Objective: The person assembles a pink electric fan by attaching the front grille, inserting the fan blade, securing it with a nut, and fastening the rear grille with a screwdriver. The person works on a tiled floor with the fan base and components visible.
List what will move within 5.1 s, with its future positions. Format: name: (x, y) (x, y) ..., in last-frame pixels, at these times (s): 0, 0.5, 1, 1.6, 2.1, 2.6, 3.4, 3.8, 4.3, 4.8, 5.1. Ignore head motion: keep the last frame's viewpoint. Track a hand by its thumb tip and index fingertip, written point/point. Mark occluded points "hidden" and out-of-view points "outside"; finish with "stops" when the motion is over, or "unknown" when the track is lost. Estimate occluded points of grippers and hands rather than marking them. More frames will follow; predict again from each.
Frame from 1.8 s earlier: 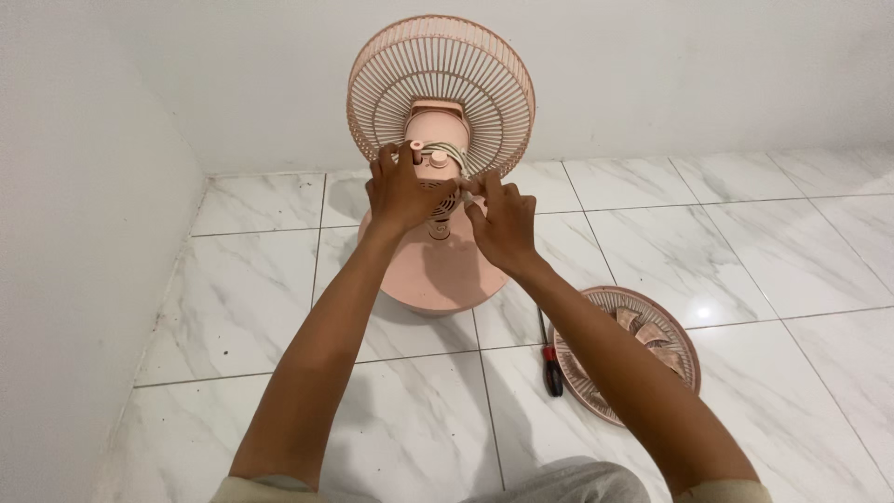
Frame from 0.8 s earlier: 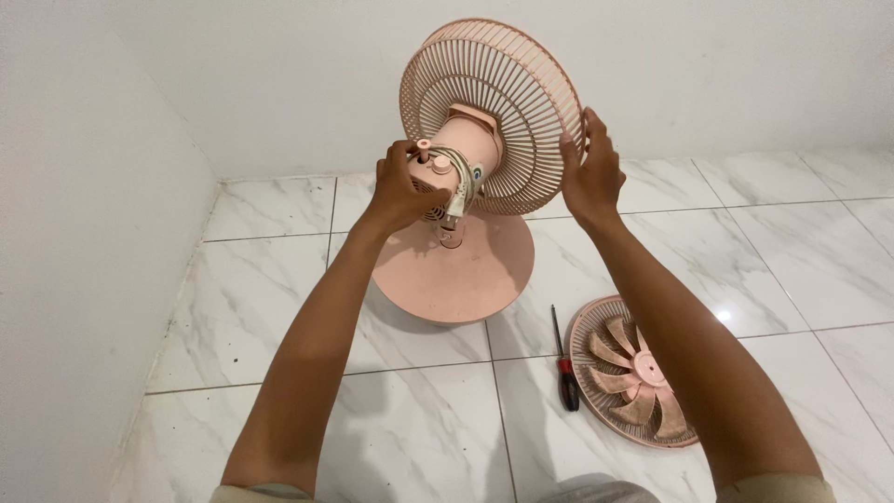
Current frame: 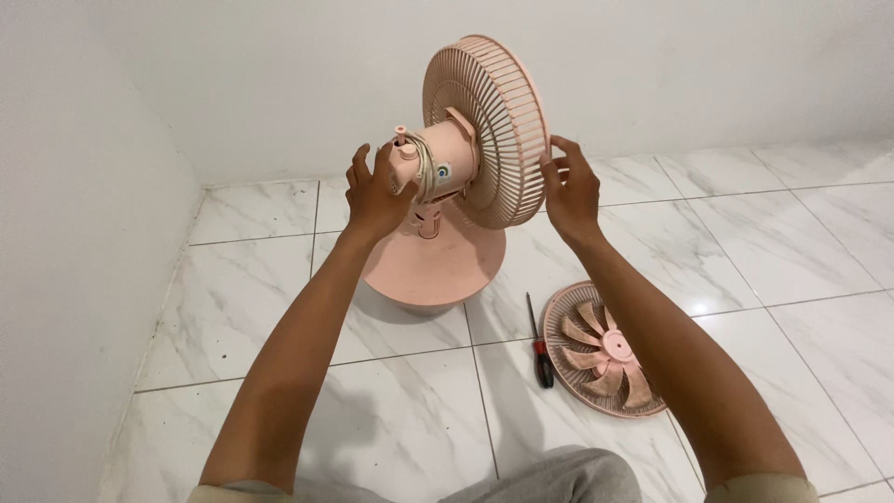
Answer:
pink electric fan body with rear grille: (450, 162) (454, 173) (458, 180) (465, 191) (456, 197) (449, 202) (431, 204) (417, 208) (414, 198) (410, 184) (409, 179)
left hand: (415, 188)/(389, 143) (445, 202)/(421, 158) (476, 201)/(462, 161) (475, 192)/(457, 145) (418, 198)/(423, 153) (363, 189)/(389, 149) (379, 178)/(367, 120) (393, 169)/(373, 113) (425, 163)/(373, 111) (414, 181)/(360, 105) (388, 180)/(341, 96)
right hand: (544, 157)/(551, 140) (527, 188)/(531, 175) (493, 217)/(499, 200) (467, 236)/(464, 207) (501, 188)/(512, 161) (539, 147)/(557, 119) (509, 160)/(522, 156) (484, 176)/(497, 168) (455, 194)/(448, 185) (450, 185)/(450, 171) (458, 183)/(472, 145)

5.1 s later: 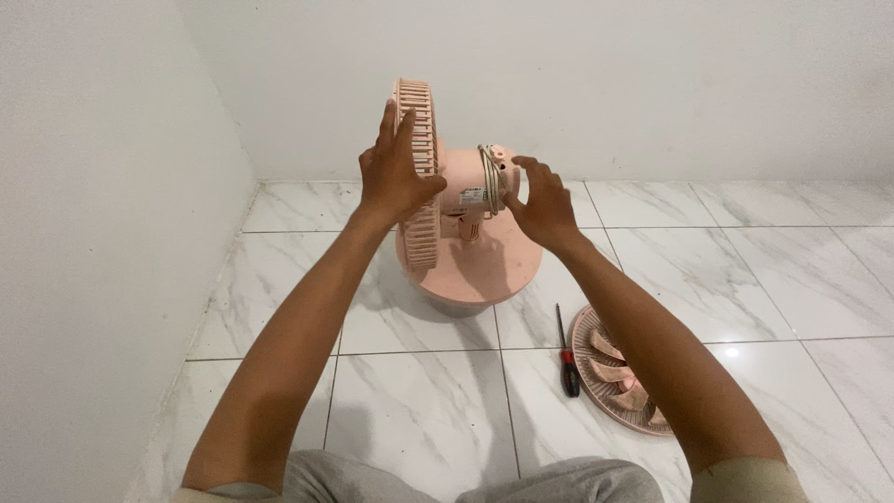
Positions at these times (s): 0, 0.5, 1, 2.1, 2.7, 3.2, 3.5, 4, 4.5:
pink electric fan body with rear grille: (455, 190) (457, 188) (457, 177) (463, 168) stops
left hand: (439, 188)/(406, 110) (427, 174)/(412, 100) (442, 190)/(442, 153) (477, 195)/(448, 168) (471, 188)/(450, 168) (468, 231)/(439, 194) (469, 293)/(449, 262) (462, 309)/(426, 291) (449, 301)/(421, 280)
right hand: (502, 196)/(518, 162) (485, 197)/(517, 155) (469, 196)/(510, 169) (474, 210)/(490, 181) (471, 213)/(488, 181) (504, 229)/(520, 197) (525, 268)/(547, 259) (522, 273)/(518, 283) (509, 281)/(504, 292)

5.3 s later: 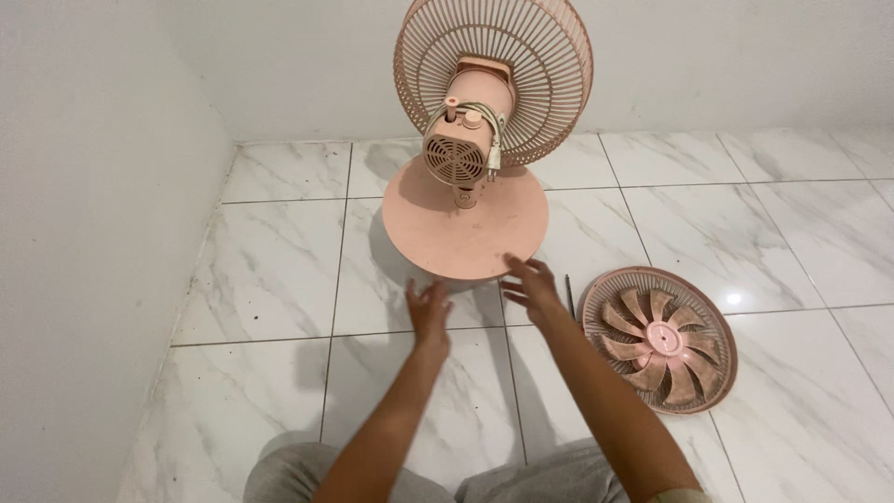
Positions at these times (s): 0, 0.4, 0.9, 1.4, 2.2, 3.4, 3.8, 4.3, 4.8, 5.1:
pink electric fan body with rear grille: (475, 126) (471, 126) (478, 126) (480, 126) (489, 127) (495, 144) (494, 145) (495, 144) (497, 154) (493, 156)
left hand: (442, 280)/(413, 278) (466, 273)/(463, 280) (431, 264)/(433, 275) (449, 273)/(401, 269) (423, 252)/(387, 240) (409, 252)/(394, 244) (457, 275)/(417, 275) (455, 274)/(415, 272) (425, 259)/(406, 259) (442, 267)/(415, 268)
right hand: (507, 258)/(522, 261) (524, 241)/(518, 252) (498, 260)/(496, 271) (524, 237)/(524, 251) (502, 251)/(506, 265) (479, 264)/(482, 278) (519, 248)/(514, 258) (505, 253)/(505, 266) (476, 265)/(478, 279) (523, 251)/(513, 258)

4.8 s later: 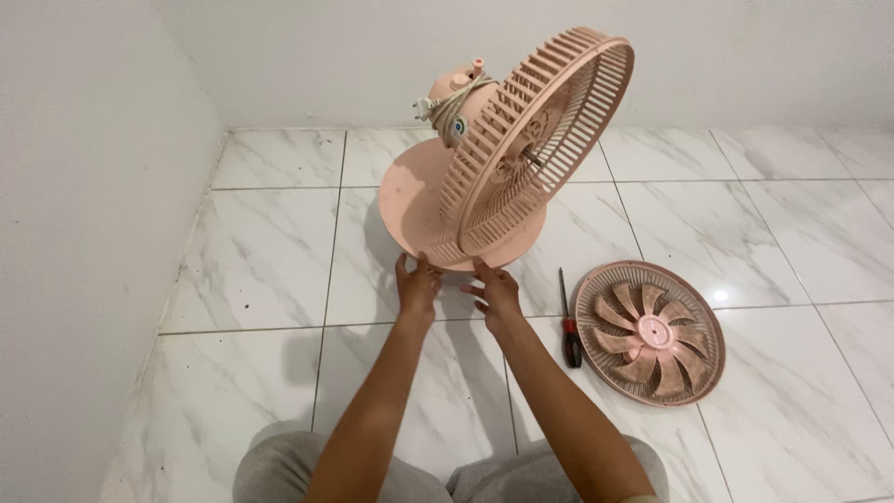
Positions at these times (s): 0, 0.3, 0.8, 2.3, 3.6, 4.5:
pink electric fan body with rear grille: (503, 145) (498, 148) (495, 156) (481, 153) (481, 150) (492, 164)
left hand: (427, 251)/(407, 250) (445, 260)/(417, 260) (426, 255)/(404, 250) (435, 273)/(402, 250) (451, 256)/(407, 246) (489, 323)/(480, 280)
right hand: (480, 258)/(481, 272) (526, 244)/(516, 251) (515, 233)/(505, 237) (499, 277)/(520, 267) (500, 245)/(531, 230) (549, 308)/(571, 271)

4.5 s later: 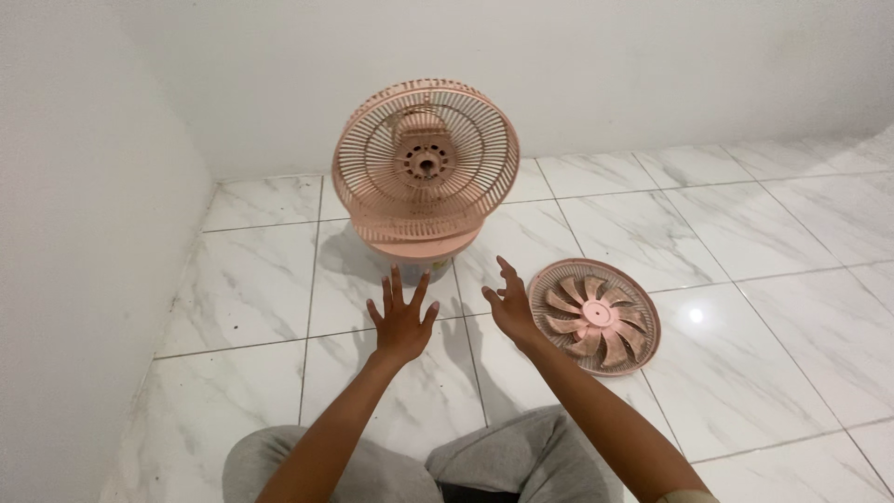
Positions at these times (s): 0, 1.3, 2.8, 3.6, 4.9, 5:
dusty pink fan blade: (596, 313) (593, 313) (561, 285) (481, 253) (434, 206) (435, 205)
left hand: (436, 307)/(426, 273) (571, 325)/(570, 305) (538, 295)/(543, 273) (452, 275)/(454, 250) (397, 229)/(406, 199) (398, 231)/(405, 201)
right hand: (484, 290)/(500, 259) (606, 331)/(621, 316) (548, 311)/(576, 270) (475, 282)/(496, 234) (437, 223)/(451, 188) (438, 227)/(451, 188)

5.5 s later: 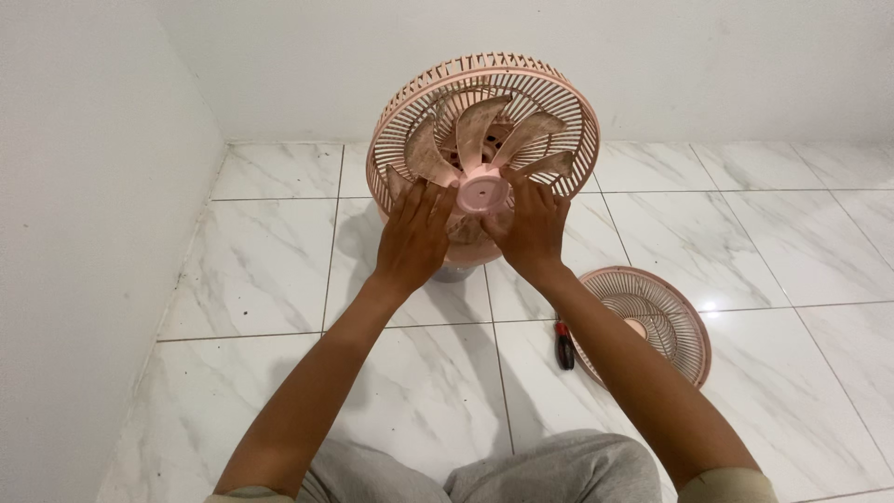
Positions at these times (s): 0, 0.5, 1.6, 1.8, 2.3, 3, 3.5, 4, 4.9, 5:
left hand: (440, 228)/(451, 182) (446, 230)/(453, 179) (447, 233)/(451, 182) (444, 236)/(447, 188) (449, 231)/(452, 178) (448, 241)/(448, 188) (450, 245)/(452, 191) (449, 234)/(450, 181) (449, 214)/(445, 169) (445, 188)/(428, 143)
right hand: (484, 218)/(503, 173) (480, 213)/(506, 168) (476, 214)/(504, 170) (476, 217)/(500, 171) (465, 216)/(508, 172) (464, 211)/(504, 169) (469, 212)/(508, 169) (465, 209)/(503, 161) stops

